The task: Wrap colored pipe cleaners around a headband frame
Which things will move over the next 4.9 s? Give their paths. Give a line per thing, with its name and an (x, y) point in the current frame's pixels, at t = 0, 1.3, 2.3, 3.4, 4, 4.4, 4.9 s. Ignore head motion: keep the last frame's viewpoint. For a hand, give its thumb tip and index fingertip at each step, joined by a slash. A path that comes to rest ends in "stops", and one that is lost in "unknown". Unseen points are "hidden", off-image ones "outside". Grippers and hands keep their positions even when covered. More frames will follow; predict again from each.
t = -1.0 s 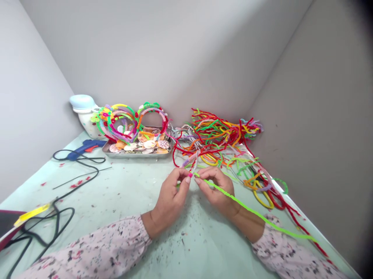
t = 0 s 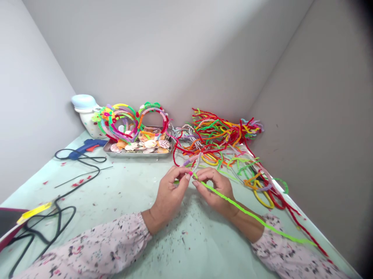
partly wrapped headband frame: (189, 166) (190, 166) (187, 167) (189, 165) (189, 166) (189, 166) (188, 176)
lime green pipe cleaner: (251, 213) (248, 216) (248, 213) (261, 194) (235, 216) (276, 194) (272, 167)
left hand: (189, 175)/(193, 173) (188, 174)/(192, 171) (187, 176)/(192, 173) (169, 165)/(171, 163) (189, 178)/(194, 174) (187, 177)/(190, 176) (194, 192)/(198, 195)
right hand: (196, 184)/(199, 181) (197, 181)/(197, 179) (198, 178)/(195, 176) (208, 166)/(207, 164) (197, 179)/(195, 176) (209, 166)/(210, 166) (214, 158)/(215, 161)

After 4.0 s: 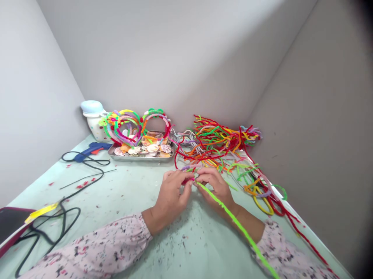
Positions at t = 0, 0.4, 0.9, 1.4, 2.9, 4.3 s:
partly wrapped headband frame: (190, 170) (190, 171) (190, 180) (189, 177) (185, 168) (185, 173)
lime green pipe cleaner: (235, 220) (273, 200) (269, 175) (268, 176) (216, 174) (216, 174)
left hand: (191, 182)/(196, 178) (188, 181)/(191, 180) (195, 196)/(199, 199) (194, 192)/(196, 187) (185, 176)/(185, 178) (191, 183)/(192, 185)
right hand: (198, 184)/(196, 181) (210, 171)/(211, 171) (215, 163)/(215, 166) (214, 164)/(214, 167) (198, 174)/(198, 183) (217, 163)/(216, 163)

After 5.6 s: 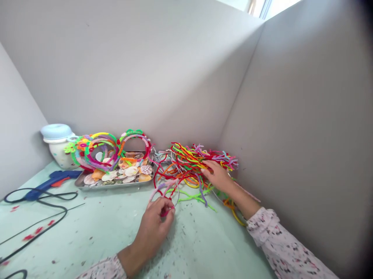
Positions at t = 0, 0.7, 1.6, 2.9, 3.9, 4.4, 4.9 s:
partly wrapped headband frame: (166, 195) (163, 196) (166, 199) (164, 213) stops
long lavender pipe cleaner: hidden hidden hidden (191, 172) (172, 149) (202, 190) (199, 208)
bunch of multicolored pipe cleaners: (198, 160) (199, 156) (185, 168) (187, 169) (186, 167) (190, 171) (188, 167)
left hand: (172, 209)/(173, 211) (172, 209)/(174, 211) (173, 207)/(173, 208) (176, 168)/(175, 173) (138, 159)/(139, 160) (165, 188)/(165, 192) (169, 195)/(169, 200)
right hand: (203, 169)/(202, 162) (211, 156)/(210, 146) (198, 175)/(194, 164) (200, 174)/(193, 159) (205, 170)/(202, 156) (192, 195)/(187, 187) (191, 183)/(186, 182)

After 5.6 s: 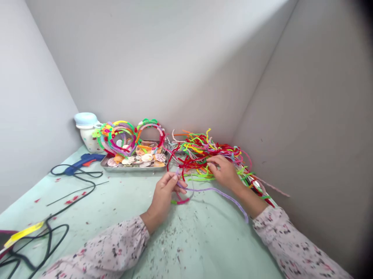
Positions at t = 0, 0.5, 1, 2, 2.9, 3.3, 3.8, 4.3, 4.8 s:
long lavender pipe cleaner: (216, 191) (218, 210) (226, 194) (220, 176) (193, 164) (202, 166) (224, 178) (205, 163) (211, 163)
left hand: (179, 176)/(180, 181) (185, 180)/(186, 185) (186, 186)/(183, 183) (191, 186)/(191, 189) (191, 192)/(193, 198) (194, 195)/(193, 202) (193, 197)/(189, 206) stops
right hand: (210, 164)/(206, 162) (193, 193)/(191, 190) (194, 193)/(195, 194) (204, 179)/(202, 179) (199, 183)/(198, 184) (199, 183)/(196, 184) (200, 181)/(197, 185) (200, 180)/(201, 188) (199, 180)/(201, 188)

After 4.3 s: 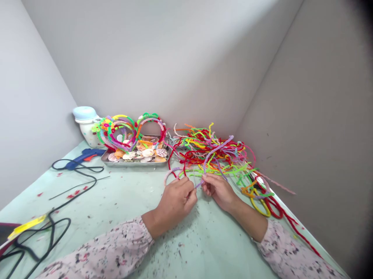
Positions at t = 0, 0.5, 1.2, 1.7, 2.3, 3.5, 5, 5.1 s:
long lavender pipe cleaner: (207, 158) (213, 158) (216, 159) (229, 164) (212, 165) (215, 168) (212, 172) (211, 172)
left hand: (194, 190)/(190, 199) (194, 193)/(193, 199) (196, 191)/(193, 197) (192, 176)/(197, 193) (201, 197)/(196, 205) (198, 208)/(198, 209) (200, 201)/(199, 203) (200, 201)/(200, 205)
right hand: (202, 175)/(203, 184) (202, 175)/(203, 184) (203, 173)/(204, 183) (205, 174)/(204, 184) (202, 176)/(205, 187) (205, 174)/(210, 181) (205, 169)/(210, 182) (204, 171)/(208, 182)

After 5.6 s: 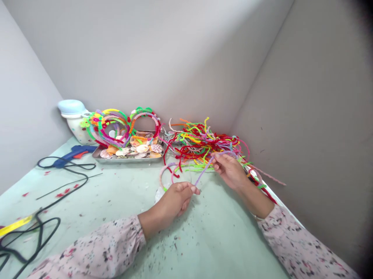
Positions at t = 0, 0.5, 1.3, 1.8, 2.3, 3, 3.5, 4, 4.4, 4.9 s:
long lavender pipe cleaner: (209, 164) (211, 168) (216, 174) (215, 170) (226, 180) (226, 174) (225, 173) (229, 189) (209, 167) (210, 163)
left hand: (196, 187)/(198, 194) (187, 206)/(193, 206) (198, 203)/(198, 207) (196, 195)/(195, 203) (202, 213)/(202, 217) (206, 202)/(205, 209) (206, 198)/(208, 207) (205, 207)/(209, 211) (198, 185)/(197, 191) (191, 178)/(190, 186)
right hand: (216, 154)/(212, 155) (209, 161)/(214, 168) (222, 152)/(225, 157) (232, 146)/(229, 151) (238, 147)/(246, 154) (243, 142)/(250, 150) (245, 140)/(252, 151) (259, 137)/(262, 149) (212, 172)/(210, 180) (198, 172)/(200, 177)

